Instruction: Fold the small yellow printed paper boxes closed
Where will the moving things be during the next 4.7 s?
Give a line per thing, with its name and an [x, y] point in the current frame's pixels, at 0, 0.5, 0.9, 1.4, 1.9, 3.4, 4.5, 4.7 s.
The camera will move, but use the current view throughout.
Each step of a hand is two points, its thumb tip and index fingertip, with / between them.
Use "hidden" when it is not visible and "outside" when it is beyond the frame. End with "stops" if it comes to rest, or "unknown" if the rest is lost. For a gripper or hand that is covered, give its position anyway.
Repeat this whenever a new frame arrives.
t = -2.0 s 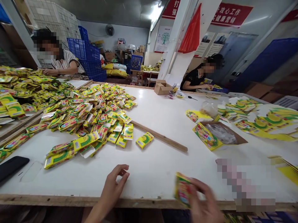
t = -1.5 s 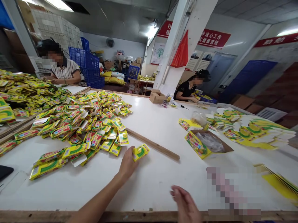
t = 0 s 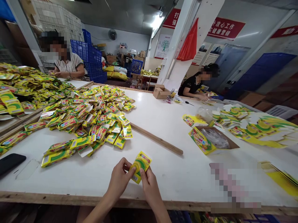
small yellow printed box: [140, 167] [137, 172] [137, 177] [135, 181] [136, 181] [133, 172] [130, 182] [130, 182]
left hand: [134, 166]/[130, 169] [134, 175]/[130, 177] [133, 177]/[130, 179] [134, 178]/[132, 163] [134, 179]/[130, 162] [136, 179]/[136, 176] [132, 174]/[129, 168] [131, 173]/[127, 161]
right hand: [140, 168]/[136, 166] [138, 167]/[142, 159] [137, 173]/[140, 165] [135, 177]/[139, 167] [134, 178]/[136, 170] [138, 177]/[139, 175] [134, 168]/[136, 169] [135, 167]/[138, 162]

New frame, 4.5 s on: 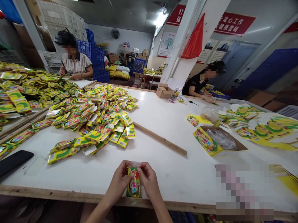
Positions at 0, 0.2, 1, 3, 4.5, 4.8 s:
heap of small yellow boxes: [95, 121] [95, 121] [95, 121] [95, 121] [99, 123] [104, 127]
left hand: [135, 174]/[133, 167] [135, 173]/[131, 160] [134, 166]/[135, 167] [98, 129]/[99, 125] unknown
right hand: [138, 167]/[139, 168] [139, 167]/[142, 161] [137, 165]/[138, 170] [167, 149]/[168, 146] [147, 109]/[148, 110] [148, 116]/[147, 116]

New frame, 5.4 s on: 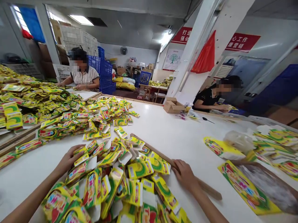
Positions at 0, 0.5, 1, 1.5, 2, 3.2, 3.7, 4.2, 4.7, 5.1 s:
heap of small yellow boxes: [112, 183] outside outside outside stops
left hand: [84, 149]/[85, 145] outside outside outside outside outside outside outside/[90, 205] outside outside
right hand: [175, 167]/[173, 161] outside outside outside outside outside outside unknown

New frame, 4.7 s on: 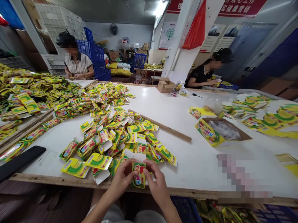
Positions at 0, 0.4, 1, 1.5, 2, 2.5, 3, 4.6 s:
small yellow printed box: [121, 162] [121, 162] [121, 162] [121, 162] [125, 157] [140, 168] [138, 167] hidden
left hand: [138, 171]/[138, 163] [139, 165]/[141, 159] [140, 161]/[141, 159] [138, 166]/[142, 164] [128, 162]/[129, 160] [137, 165]/[134, 159] [136, 164]/[136, 159] [144, 152]/[145, 147]
right hand: [145, 168]/[143, 162] [145, 165]/[143, 160] [144, 160]/[143, 160] [146, 165]/[144, 164] [201, 184]/[200, 179] [145, 166]/[144, 159] [144, 163]/[142, 158] [205, 186]/[204, 183]

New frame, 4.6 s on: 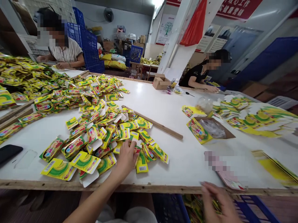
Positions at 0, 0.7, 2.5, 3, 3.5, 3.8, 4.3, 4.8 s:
small yellow printed box: [136, 151] [130, 174] [131, 174] hidden hidden hidden hidden hidden
small yellow printed box: [85, 162] [85, 162] [85, 162] [88, 163] [127, 172] stops
left hand: [136, 151]/[138, 146] [130, 167]/[132, 164] [130, 175]/[133, 166] [89, 169]/[93, 159] [123, 166]/[127, 159] [123, 170]/[124, 162] [124, 170]/[127, 164] [126, 165]/[127, 162]
right hand: [196, 186]/[194, 182] [136, 165]/[132, 163] [138, 171]/[134, 169] [197, 185]/[198, 182] [133, 172]/[134, 166] [133, 169]/[132, 164] [133, 167]/[129, 164] [132, 162]/[130, 163]

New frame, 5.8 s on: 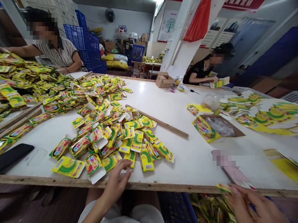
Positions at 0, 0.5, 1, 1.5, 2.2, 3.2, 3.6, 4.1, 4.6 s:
small yellow printed box: [164, 152] [165, 149] [137, 169] [132, 170] [132, 169] hidden hidden hidden hidden
small yellow printed box: [153, 151] [153, 151] [153, 151] [153, 151] [153, 151] [153, 151] [153, 150] [136, 166] [134, 169]
left hand: [131, 170]/[134, 164] [128, 170]/[130, 166] [132, 168]/[132, 157] [129, 162]/[132, 155] [132, 159]/[132, 159] [131, 165]/[134, 163] [128, 166]/[130, 164] [132, 166]/[131, 153] [131, 161]/[132, 156]
right hand: [229, 191]/[227, 184] [168, 153]/[168, 150] [144, 166]/[147, 159] [139, 159]/[137, 158] [137, 158]/[136, 158] [218, 184]/[219, 182] [150, 155]/[155, 148] [144, 166]/[144, 157] [141, 158]/[140, 154]

